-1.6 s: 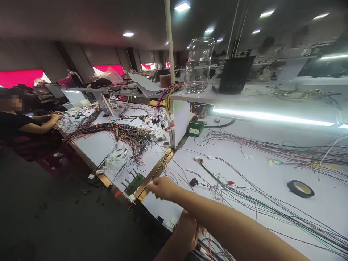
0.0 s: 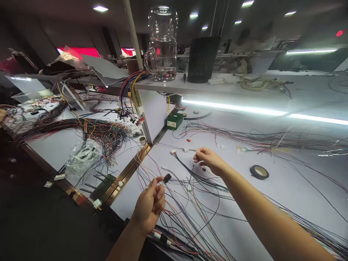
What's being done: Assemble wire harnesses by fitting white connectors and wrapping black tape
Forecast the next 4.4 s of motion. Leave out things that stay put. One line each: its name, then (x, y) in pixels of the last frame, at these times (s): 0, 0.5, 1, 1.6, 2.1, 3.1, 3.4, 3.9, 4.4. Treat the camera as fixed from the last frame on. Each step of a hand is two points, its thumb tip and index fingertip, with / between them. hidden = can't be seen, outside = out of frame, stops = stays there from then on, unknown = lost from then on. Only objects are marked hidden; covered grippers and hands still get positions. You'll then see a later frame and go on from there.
multicolored wire harness: (177, 231) (176, 233) (181, 243) (186, 251) (198, 257) (185, 256) (177, 245) (189, 254) (182, 258)
dark wire bundle with white and red connectors: (191, 173) (189, 172) (201, 164) (261, 150) outside hidden hidden hidden hidden
left hand: (156, 179)/(163, 180) (155, 183)/(163, 184) (157, 187)/(166, 188) (159, 187)/(165, 187) (162, 188)/(166, 187) (160, 189)/(167, 188) (154, 209)/(154, 196) (154, 239)/(157, 223) (146, 237)/(148, 223)
right hand: (197, 152)/(196, 155) (182, 165)/(184, 164) (197, 153)/(200, 156) (252, 145)/(235, 136) (307, 123)/(292, 137) (163, 212)/(164, 184) (163, 198)/(160, 198) (160, 218)/(159, 216) (162, 235)/(164, 236)

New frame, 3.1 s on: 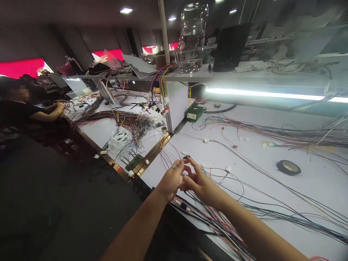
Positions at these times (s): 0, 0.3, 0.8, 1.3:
multicolored wire harness: (204, 210) (196, 205) (206, 215) (201, 216)
left hand: (184, 160)/(190, 163) (178, 177)/(177, 170) (177, 199)/(179, 190) (171, 195)/(172, 189)
right hand: (186, 178)/(187, 160) (186, 171)/(182, 172) (183, 184)/(181, 185) (185, 196)/(185, 198)

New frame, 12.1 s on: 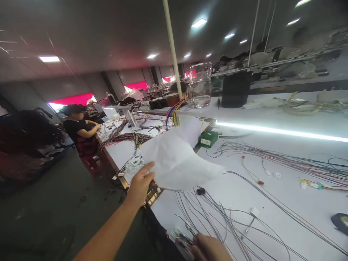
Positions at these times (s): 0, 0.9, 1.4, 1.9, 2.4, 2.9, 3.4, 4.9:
white printed paper sheet: (178, 162) (232, 186) (236, 187) (239, 184) (247, 181) (247, 180) (214, 149) (220, 164)
multicolored wire harness: (209, 232) (224, 246) (222, 248) (223, 248) stops
left hand: (156, 171)/(153, 162) (211, 201)/(214, 204) (223, 186)/(214, 181) (223, 200)/(221, 178) (232, 197)/(227, 175) (230, 191)/(232, 179) (200, 146)/(199, 146) (215, 178)/(220, 173)
right hand: (191, 246)/(195, 253) (189, 252)/(188, 244) (187, 253)/(186, 247) (187, 253)/(188, 247) (186, 252)/(186, 248) (185, 252)/(186, 247) (186, 250)/(189, 248) (186, 255)/(190, 248)

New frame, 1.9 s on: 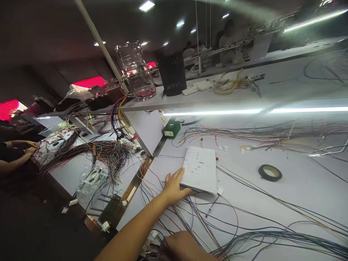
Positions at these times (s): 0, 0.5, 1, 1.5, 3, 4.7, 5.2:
white printed paper sheet: (200, 170) (204, 164) (205, 163) (173, 143) (183, 155) (162, 148) (190, 155)
left hand: (188, 190)/(185, 169) (195, 185)/(189, 164) (193, 179)/(194, 166) (158, 145)/(159, 143) (180, 171)/(184, 163) (154, 139)/(155, 135) (179, 166)/(188, 166)

